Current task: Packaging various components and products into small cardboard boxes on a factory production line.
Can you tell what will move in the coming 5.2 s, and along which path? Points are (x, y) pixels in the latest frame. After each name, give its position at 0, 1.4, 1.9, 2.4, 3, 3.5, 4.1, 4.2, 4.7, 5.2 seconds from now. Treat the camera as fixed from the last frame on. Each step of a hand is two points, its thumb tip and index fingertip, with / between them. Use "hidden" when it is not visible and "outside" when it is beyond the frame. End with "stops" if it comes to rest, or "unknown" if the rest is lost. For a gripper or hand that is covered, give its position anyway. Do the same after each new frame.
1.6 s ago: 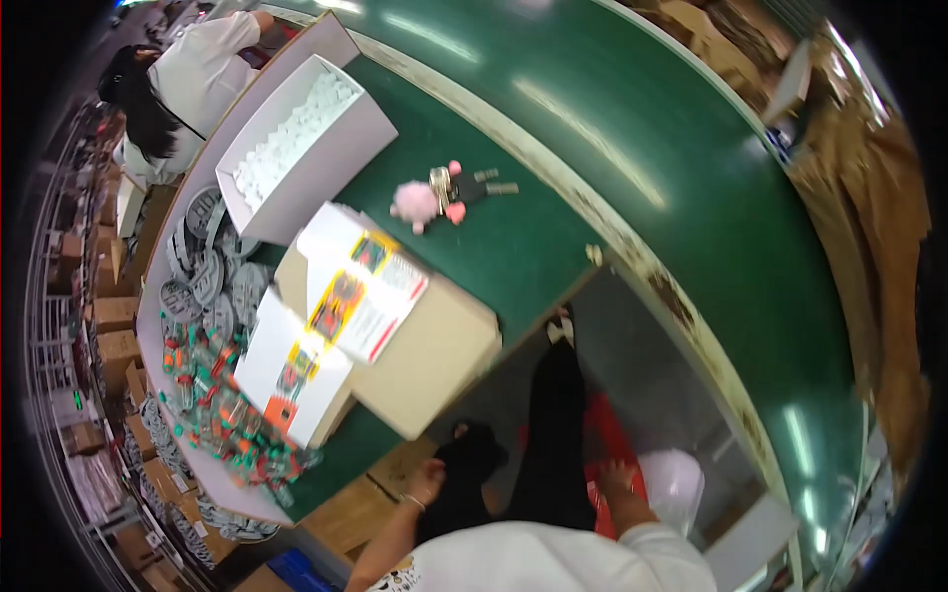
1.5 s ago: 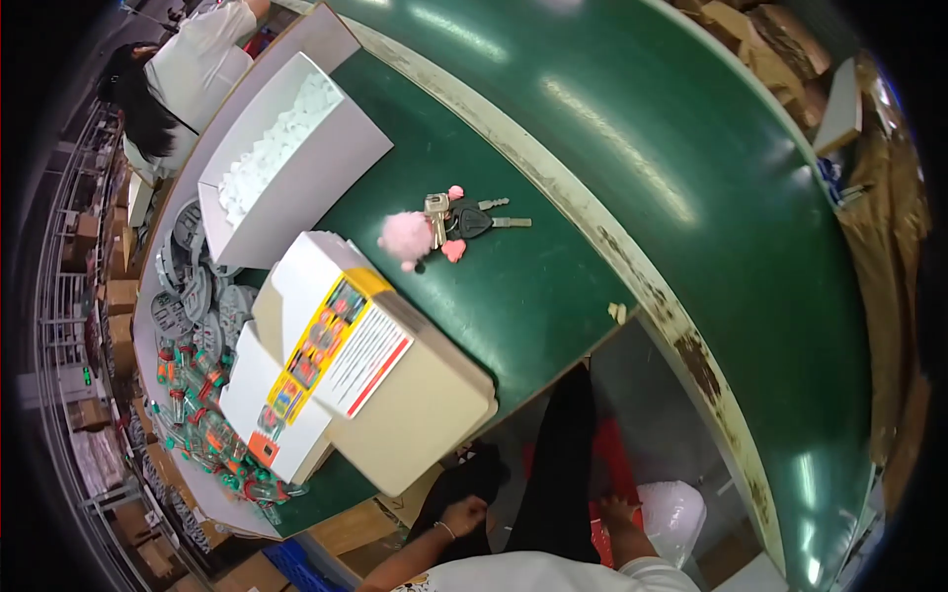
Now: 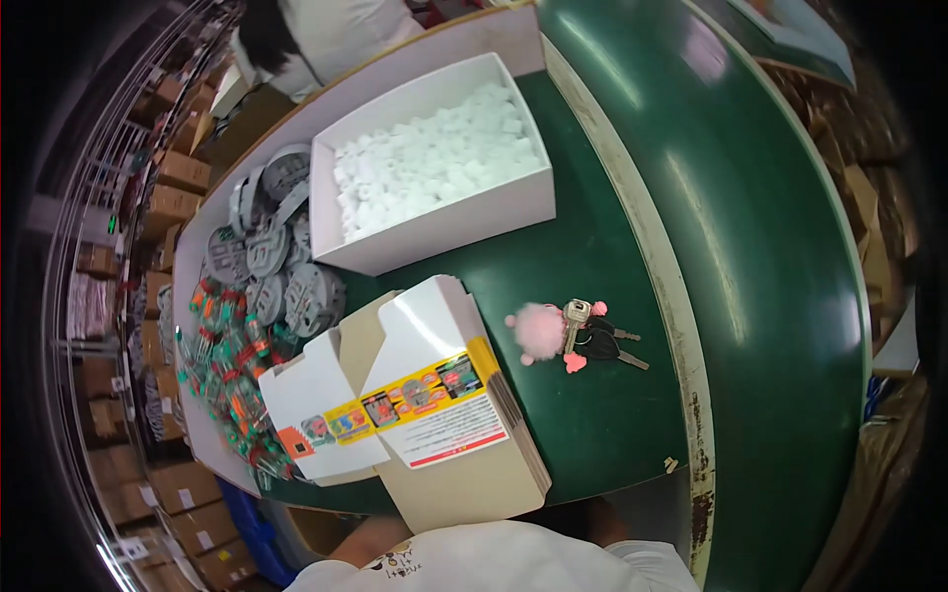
printed cardboard box: (407, 403) (407, 403) (407, 403) (407, 403) (407, 403) (407, 403) (372, 372) (362, 386) (329, 396) (232, 517)
left hand: (399, 533)/(398, 516) outside (359, 452)/(313, 422) (385, 446)/(332, 417) (365, 463)/(320, 452) (308, 436)/(281, 423) (307, 405)/(274, 382) (300, 423)/(279, 395) (285, 433)/(273, 399) (278, 537)/(251, 501)
right hand: (567, 459)/(570, 460) (461, 436)/(461, 407) (402, 454)/(384, 441) (410, 491)/(408, 495) (543, 540)/(542, 540) (855, 225)/(857, 205) (356, 383)/(367, 349) (348, 382)/(367, 343) (308, 386)/(309, 344) (215, 519)/(209, 515)

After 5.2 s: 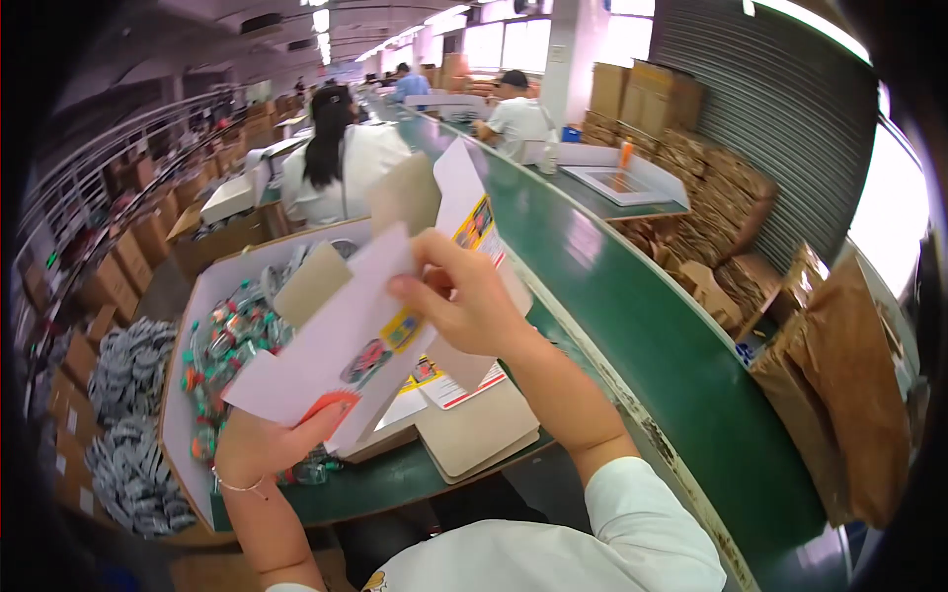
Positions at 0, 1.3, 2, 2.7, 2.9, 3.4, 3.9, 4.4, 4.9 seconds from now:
printed cardboard box: (378, 318) (387, 357) (376, 360) (379, 365) (384, 368) (380, 345) (376, 314) (373, 333) (374, 340)
left hand: (340, 430)/(331, 380) (366, 404)/(360, 363) (335, 370)/(300, 314) (362, 401)/(336, 346) (377, 417)/(351, 345) (373, 407)/(345, 301) (365, 403)/(299, 380) (404, 414)/(389, 370) (391, 395)/(391, 390)
right hand: (396, 287)/(407, 273) (436, 357)/(439, 300) (416, 317)/(418, 286) (402, 335)/(402, 317) (386, 348)/(394, 328) (408, 301)/(410, 291) (417, 370)/(381, 347) (409, 376)/(384, 352) (421, 390)/(410, 384)

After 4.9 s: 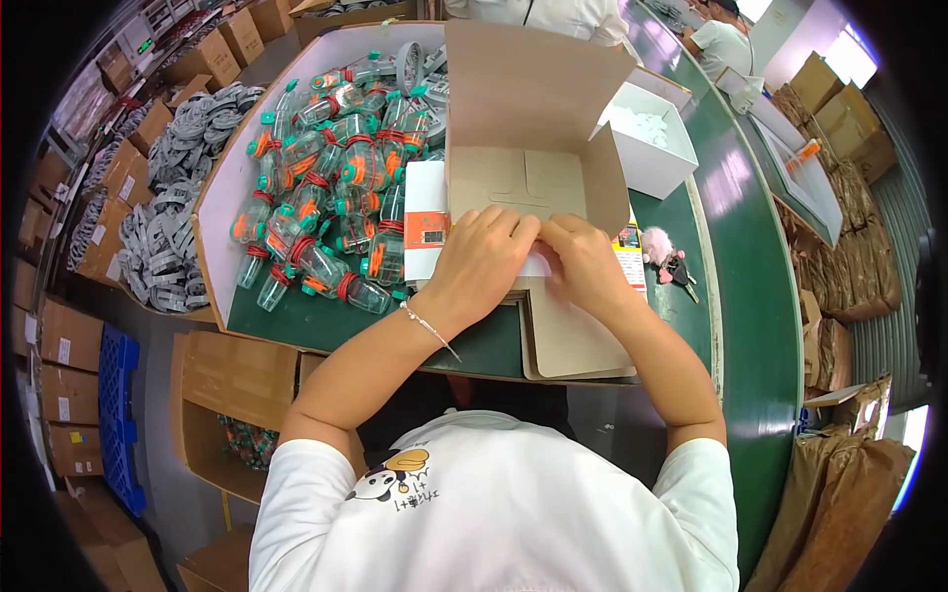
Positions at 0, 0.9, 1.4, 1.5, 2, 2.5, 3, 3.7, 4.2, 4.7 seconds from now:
gray round plastic base: hidden hidden hidden hidden hidden hidden hidden outside (481, 288) (519, 297)
small white plastic cap: hidden hidden hidden hidden hidden hidden (671, 152) (702, 240) (571, 304) (518, 297)
left hand: (515, 245)/(520, 240) (297, 372)/(293, 371) (331, 145)/(324, 130) (340, 140)/(330, 121) (384, 140)/(357, 106) (342, 117)/(337, 114) (437, 83)/(422, 69) (334, 14)/(329, 7) (431, 308)/(450, 295) (490, 329)/(514, 321)
right hand: (549, 255)/(541, 241) (692, 384)/(690, 376) (674, 115)/(675, 109) (651, 102)/(651, 98) (632, 131)/(632, 126) (664, 102)/(664, 94) (674, 159)/(671, 146) (701, 251)/(705, 230) (587, 301)/(573, 269) (529, 297)/(513, 253)

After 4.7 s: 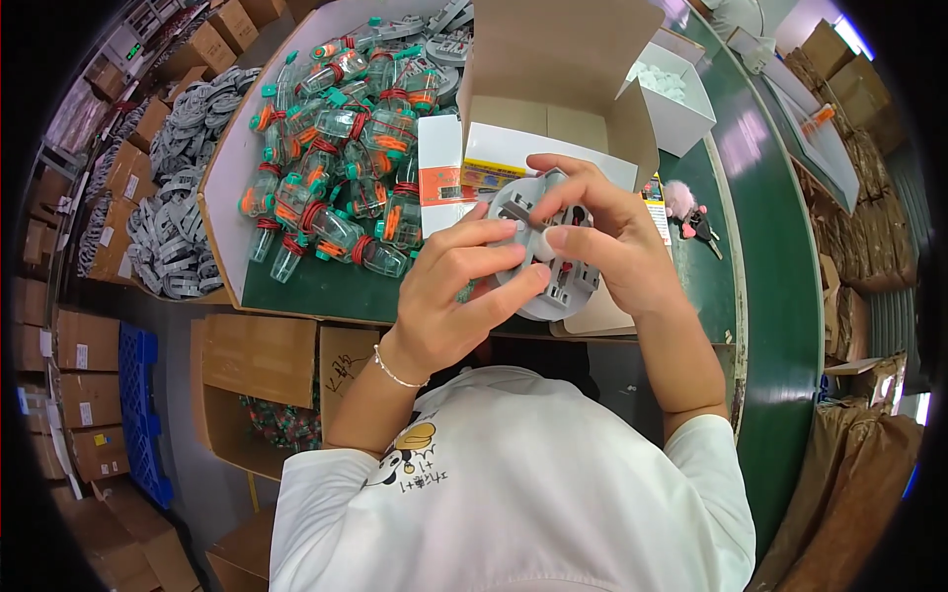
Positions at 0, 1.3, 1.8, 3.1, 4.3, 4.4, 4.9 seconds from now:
printed cardboard box: (551, 118) (551, 118) (550, 105) (806, 303) (819, 352) stops
printed cardboard box: (459, 192) (459, 192) (459, 192) (538, 193) (523, 119) (524, 117) (550, 91)
gray round plastic base: (542, 249) (509, 120) stops
small white plastic cap: (542, 246) (502, 108) (502, 108) hidden hidden hidden hidden
clear toy bottle with teal and orange parts: hidden (304, 34) (584, 115) hidden hidden hidden hidden
left hand: (514, 282)/(540, 272) (296, 126)/(267, 101) (602, 176)/(600, 147) (461, 209)/(418, 166) (443, 158)/(430, 78) (451, 156)/(430, 81) (480, 146)/(489, 81)
right hand: (554, 247)/(535, 202) (629, 124)/(646, 84) (637, 175)/(632, 144) (799, 341)/(801, 359) (601, 101)/(612, 75) (601, 108)/(609, 86) (658, 68)/(657, 52)

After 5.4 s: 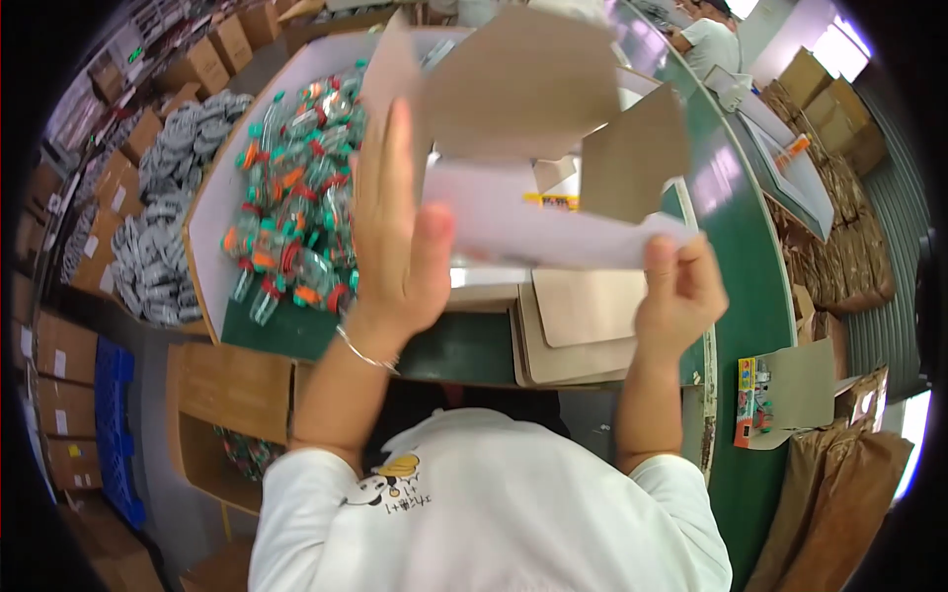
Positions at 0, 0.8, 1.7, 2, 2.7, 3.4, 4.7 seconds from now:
printed cardboard box: (533, 170) (522, 193) (516, 203) (515, 210) (517, 211) (516, 205) (520, 187)
left hand: (476, 206)/(432, 121) (442, 236)/(436, 162) (454, 231)/(456, 129) (463, 249)/(493, 124) (506, 279)/(528, 152) (498, 280)/(529, 127) (487, 276)/(477, 246)
right hand: (656, 236)/(656, 252) (569, 223)/(593, 173) (580, 190)/(593, 126) (556, 223)/(574, 142) (526, 196)/(551, 175) (526, 183)/(549, 125) (518, 279)/(511, 259)

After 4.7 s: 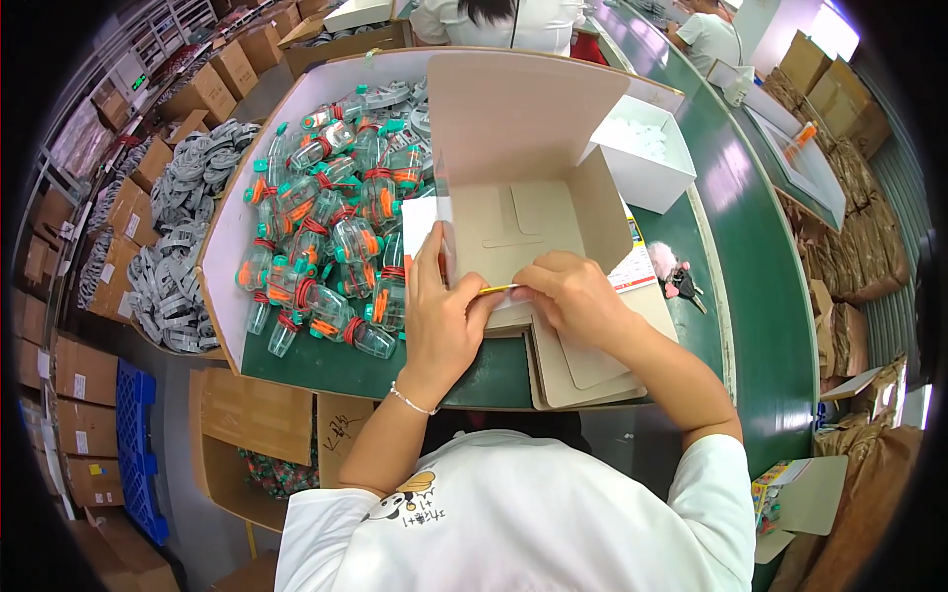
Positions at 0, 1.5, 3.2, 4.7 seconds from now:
printed cardboard box: (526, 207) (526, 201) (526, 201) (513, 181)
gray round plastic base: hidden (428, 104) (511, 241) (485, 220)
small white plastic cap: hidden hidden (512, 231) (487, 209)
left hand: (497, 301)/(485, 272) (410, 98)/(407, 93) (467, 282)/(444, 245) (554, 251)/(587, 221)
right hand: (529, 302)/(520, 283) (611, 147)/(603, 135) (511, 283)/(523, 183) (619, 258)/(618, 223)

